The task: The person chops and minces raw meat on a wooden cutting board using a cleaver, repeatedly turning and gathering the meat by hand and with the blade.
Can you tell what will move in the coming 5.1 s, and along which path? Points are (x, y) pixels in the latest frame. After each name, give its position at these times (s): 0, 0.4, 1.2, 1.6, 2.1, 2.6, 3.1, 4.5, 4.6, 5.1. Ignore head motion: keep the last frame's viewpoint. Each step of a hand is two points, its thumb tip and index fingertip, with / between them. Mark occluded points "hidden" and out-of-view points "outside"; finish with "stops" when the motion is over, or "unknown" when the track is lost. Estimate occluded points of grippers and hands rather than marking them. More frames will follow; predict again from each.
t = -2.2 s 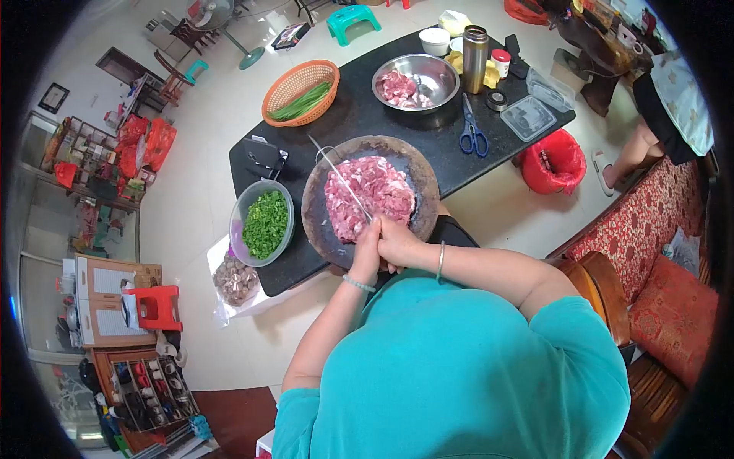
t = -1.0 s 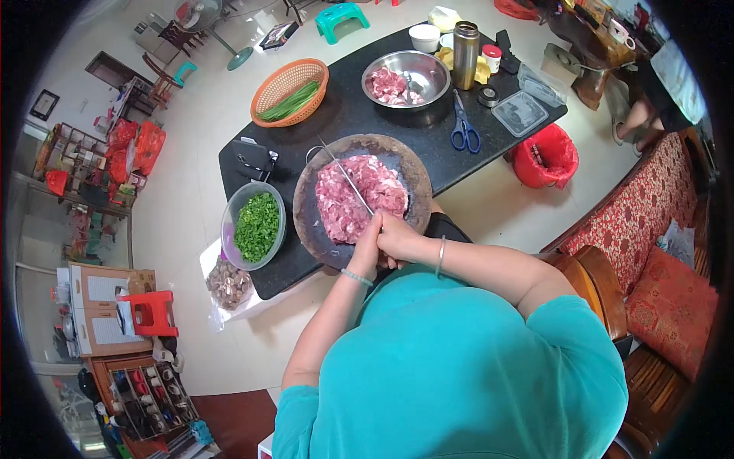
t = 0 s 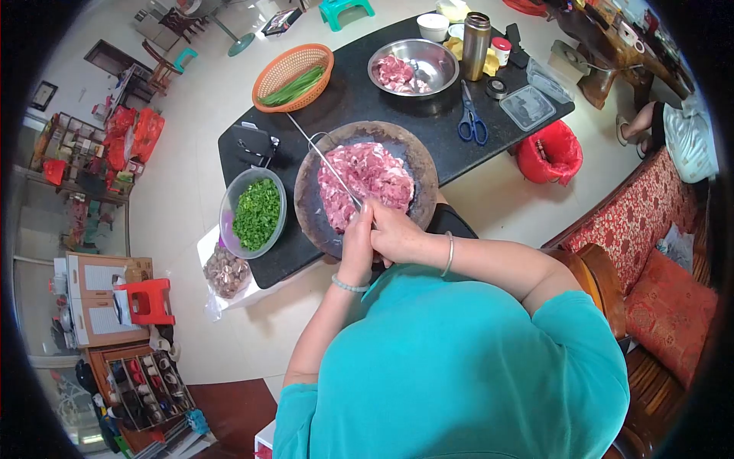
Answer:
steel cleaver: (333, 171) (340, 166) (322, 181) (316, 181) (318, 177) (348, 183) (338, 184) (330, 182) (336, 185) (328, 173)

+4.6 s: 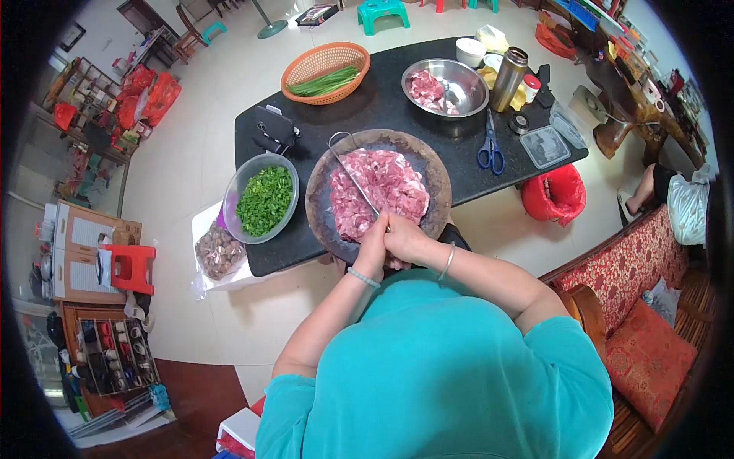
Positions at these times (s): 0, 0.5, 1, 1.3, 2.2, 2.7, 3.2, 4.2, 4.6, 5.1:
steel cleaver: (358, 187) (356, 173) (363, 165) (375, 161) (347, 179) (358, 185) (358, 180) (360, 189) (369, 186) (353, 189)
left hand: (382, 210)/(403, 232) (382, 209)/(400, 226) (392, 215)/(403, 222) (398, 208)/(412, 222) (375, 214)/(396, 234) (385, 213)/(398, 237) (386, 207)/(407, 237) (387, 208)/(402, 233) (397, 206)/(413, 225) (384, 206)/(402, 234)
right hand: (381, 237)/(379, 234) (385, 236)/(381, 227) (389, 232)/(387, 222) (399, 229)/(395, 209) (380, 237)/(376, 227) (382, 238)/(374, 229) (389, 236)/(384, 233) (387, 242)/(384, 246) (396, 230)/(393, 234) (382, 234)/(381, 240)

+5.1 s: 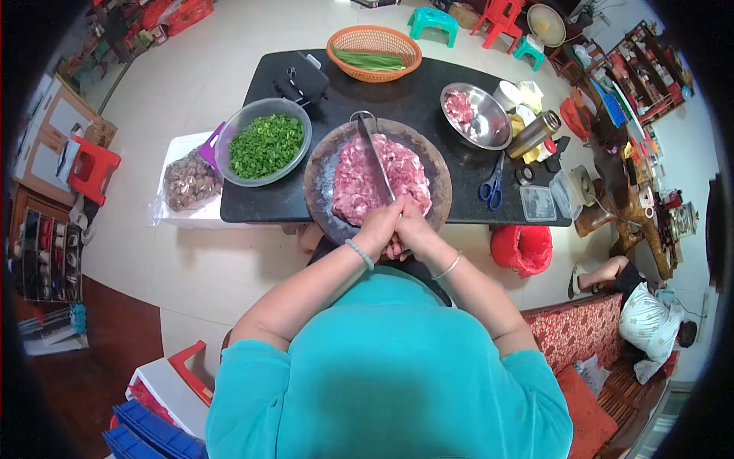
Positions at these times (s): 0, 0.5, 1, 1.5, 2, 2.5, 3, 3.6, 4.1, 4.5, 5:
steel cleaver: (377, 169) (381, 151) (374, 160) (386, 167) (410, 150) (408, 150) (392, 177) (399, 151) (384, 179) (378, 179) (398, 176)
left hand: (402, 196)/(407, 229) (401, 197)/(407, 224) (396, 204)/(399, 237) (409, 205)/(412, 236) (420, 207)/(421, 226) (414, 208)/(414, 229) (410, 212)/(411, 234) (411, 212)/(411, 229) (402, 219)/(403, 243) (394, 217)/(397, 246) (412, 215)/(413, 242)
right hand: (388, 222)/(384, 228) (387, 215)/(385, 219) (380, 231)/(374, 227) (389, 228)/(386, 233) (397, 220)/(397, 214) (393, 221)/(392, 214) (389, 231)/(388, 226) (391, 228)/(391, 224) (383, 239)/(382, 231) (381, 240)/(380, 231) (395, 236)/(395, 227)

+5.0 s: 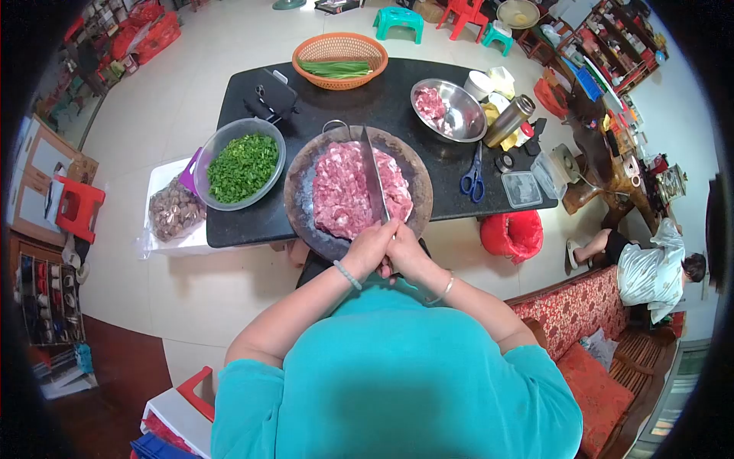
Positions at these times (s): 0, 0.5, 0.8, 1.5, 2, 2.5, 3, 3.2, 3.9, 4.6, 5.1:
steel cleaver: (374, 182) (361, 168) (364, 176) (356, 182) (386, 166) (395, 148) (390, 150) (385, 169) (363, 186) (329, 237) (371, 189)
left hand: (392, 220)/(398, 247) (385, 214)/(391, 236) (385, 215)/(392, 239) (376, 217)/(383, 241) (404, 204)/(407, 238) (410, 202)/(410, 225) (403, 202)/(405, 232) (400, 202)/(405, 237) (384, 216)/(392, 245) (274, 239)/(279, 235) (288, 245)/(293, 244)
right hand: (378, 243)/(377, 233) (372, 237)/(369, 230) (372, 240)/(369, 237) (365, 238)/(369, 229) (386, 230)/(384, 226) (392, 216)/(394, 216) (387, 220)/(387, 215) (384, 228)/(384, 221) (373, 242)/(370, 247) (372, 272)/(374, 255) (393, 235)/(396, 219)

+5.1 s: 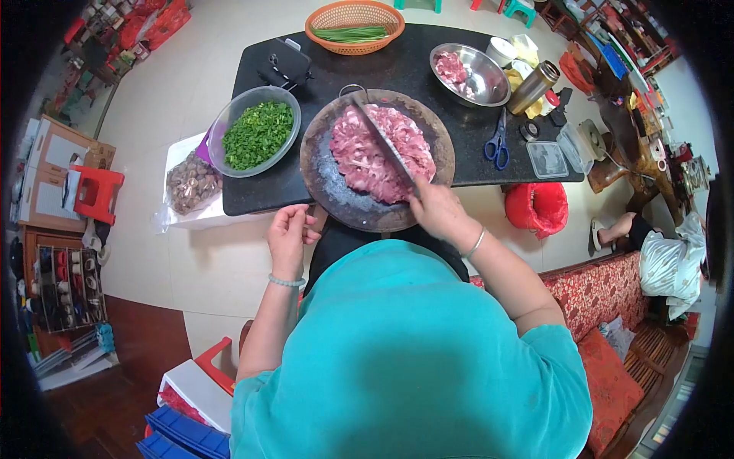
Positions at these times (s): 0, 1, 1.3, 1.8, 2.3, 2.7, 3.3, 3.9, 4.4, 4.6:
steel cleaver: (388, 149) (380, 163) (381, 119) (356, 143) (372, 151) (377, 152) (380, 154) (379, 158) (388, 171) (390, 164)
left hand: (301, 208)/(307, 208) (400, 208)/(404, 219) (411, 191)/(402, 192) (383, 189)/(388, 205) (385, 188)/(390, 203) (387, 188)/(392, 206) (391, 191)/(399, 206) (388, 193)/(396, 204) (400, 205)/(401, 213) (412, 202)/(410, 211)
right hand: (411, 198)/(415, 181) (396, 209)/(398, 208) (396, 197)/(393, 195) (375, 206)/(371, 209) (378, 207)/(371, 206) (379, 207)/(375, 211) (381, 219)/(379, 212) (451, 198)/(425, 200) (383, 228)/(379, 223) (390, 223)/(385, 221)

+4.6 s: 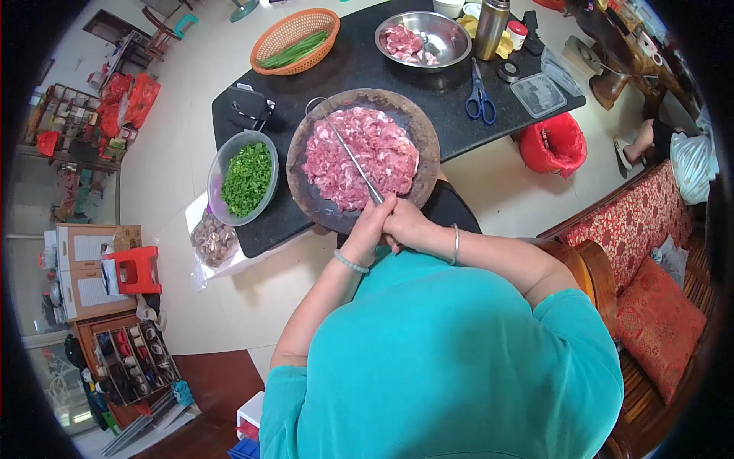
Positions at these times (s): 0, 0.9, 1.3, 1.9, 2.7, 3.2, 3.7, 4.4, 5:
steel cleaver: (359, 169) (354, 163) (327, 154) (332, 166) (321, 180) (351, 159) (349, 162) (331, 154) (334, 160)
left hand: (392, 199)/(397, 206) (378, 188)/(390, 203) (365, 187)/(382, 204) (365, 197)/(382, 211) (353, 207)/(370, 225) (380, 192)/(390, 207) (376, 188)/(391, 206) (367, 191)/(381, 202) (368, 189)/(385, 209)
right hand: (379, 225)/(376, 224) (377, 219)/(370, 216) (367, 221)/(360, 215) (366, 223)/(365, 225) (358, 236)/(352, 229) (374, 221)/(368, 213) (374, 217)/(369, 216) (368, 220)/(366, 221) (371, 222)/(365, 222)

